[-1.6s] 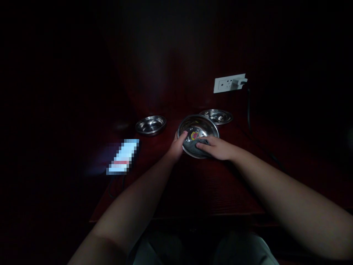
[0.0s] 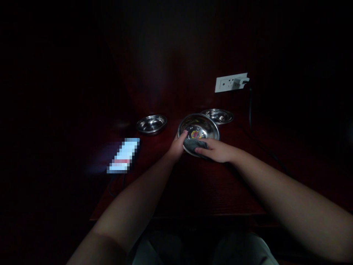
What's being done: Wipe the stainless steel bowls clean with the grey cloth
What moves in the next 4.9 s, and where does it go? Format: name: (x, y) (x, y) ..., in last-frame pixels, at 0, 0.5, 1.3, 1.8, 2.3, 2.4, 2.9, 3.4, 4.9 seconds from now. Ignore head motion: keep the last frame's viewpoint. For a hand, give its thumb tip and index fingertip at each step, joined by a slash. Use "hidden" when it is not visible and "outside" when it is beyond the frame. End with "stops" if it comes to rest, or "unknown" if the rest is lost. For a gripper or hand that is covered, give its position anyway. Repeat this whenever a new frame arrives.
left hand: (187, 130)/(188, 126) (187, 131)/(189, 127) (187, 131)/(188, 127) (188, 131)/(189, 127) (189, 131)/(190, 127) (188, 130)/(189, 127) (189, 131)/(190, 128) (190, 131)/(192, 129) (195, 134)/(196, 131)
right hand: (195, 150)/(189, 148) (198, 143)/(192, 145) (196, 148)/(192, 146) (201, 146)/(195, 146) (203, 147)/(191, 143) (200, 151)/(190, 149) (195, 153)/(193, 153) (197, 151)/(199, 154) (197, 150)/(198, 152)

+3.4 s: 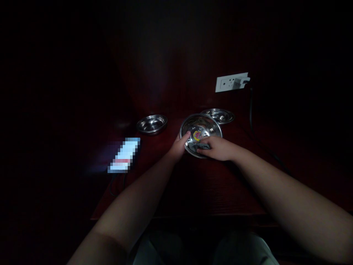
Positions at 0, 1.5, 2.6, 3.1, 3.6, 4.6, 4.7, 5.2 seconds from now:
grey cloth: (201, 147) (201, 146) (200, 146) (200, 146) (201, 146) (200, 146) (200, 146) (199, 133)
right hand: (197, 151)/(199, 154) (197, 150)/(198, 152) (197, 150)/(197, 152) (197, 150)/(199, 153) (198, 150)/(198, 153) (196, 150)/(195, 153) (196, 149)/(192, 151) (205, 145)/(191, 135)

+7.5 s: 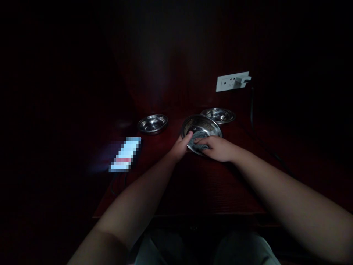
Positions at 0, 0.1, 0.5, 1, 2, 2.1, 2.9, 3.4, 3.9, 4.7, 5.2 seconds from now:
grey cloth: (200, 143) (200, 143) (199, 146) (195, 138) (195, 140) (195, 141) (197, 144) (200, 143) (197, 145) stops
left hand: (192, 131)/(195, 130) (192, 131)/(195, 130) (192, 132)/(195, 129) (182, 127)/(199, 130) (185, 128)/(193, 130) unknown
right hand: (202, 150)/(194, 154) (202, 150)/(196, 154) (198, 149)/(199, 153) (195, 151)/(187, 140) (201, 148)/(188, 144) (201, 149)/(189, 146) (198, 148)/(197, 151) (204, 144)/(201, 146) (200, 146)/(198, 149) stops

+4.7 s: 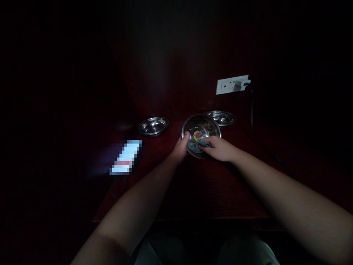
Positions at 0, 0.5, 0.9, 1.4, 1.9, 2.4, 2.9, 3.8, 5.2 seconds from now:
grey cloth: (197, 146) (198, 146) (199, 145) (199, 146) (196, 145) (199, 146) (200, 139) (196, 146) (201, 148)
left hand: (188, 132)/(194, 133) (188, 132)/(194, 132) (188, 132)/(193, 132) (187, 132)/(193, 133) (188, 132)/(195, 133) (188, 132)/(194, 133) (189, 132)/(193, 132) (191, 136)/(197, 136) (193, 138)/(198, 138)
right hand: (200, 147)/(199, 151) (200, 147)/(197, 149) (202, 148)/(198, 149) (200, 149)/(197, 150) (197, 148)/(190, 148) (202, 148)/(197, 150) (207, 145)/(198, 138) (198, 150)/(188, 144) (203, 153)/(201, 155)

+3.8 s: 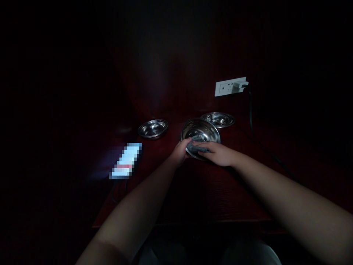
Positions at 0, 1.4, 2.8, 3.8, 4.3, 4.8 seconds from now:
right hand: (198, 153)/(188, 147) (203, 155)/(201, 158) (203, 155)/(201, 157) (204, 155)/(201, 157) (203, 154)/(199, 157) (203, 153)/(198, 153)

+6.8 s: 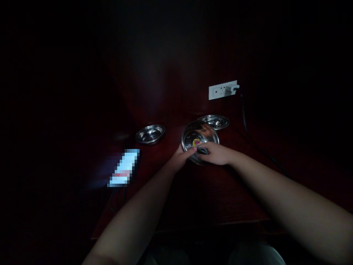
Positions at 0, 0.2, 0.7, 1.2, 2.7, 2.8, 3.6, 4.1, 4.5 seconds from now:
left hand: (197, 149)/(195, 139) (196, 147)/(195, 139) (195, 145)/(195, 140) (196, 145)/(197, 141) (197, 147)/(195, 140) (197, 147)/(197, 141) (194, 144)/(195, 141) (189, 141)/(195, 141) (190, 140)/(194, 140)

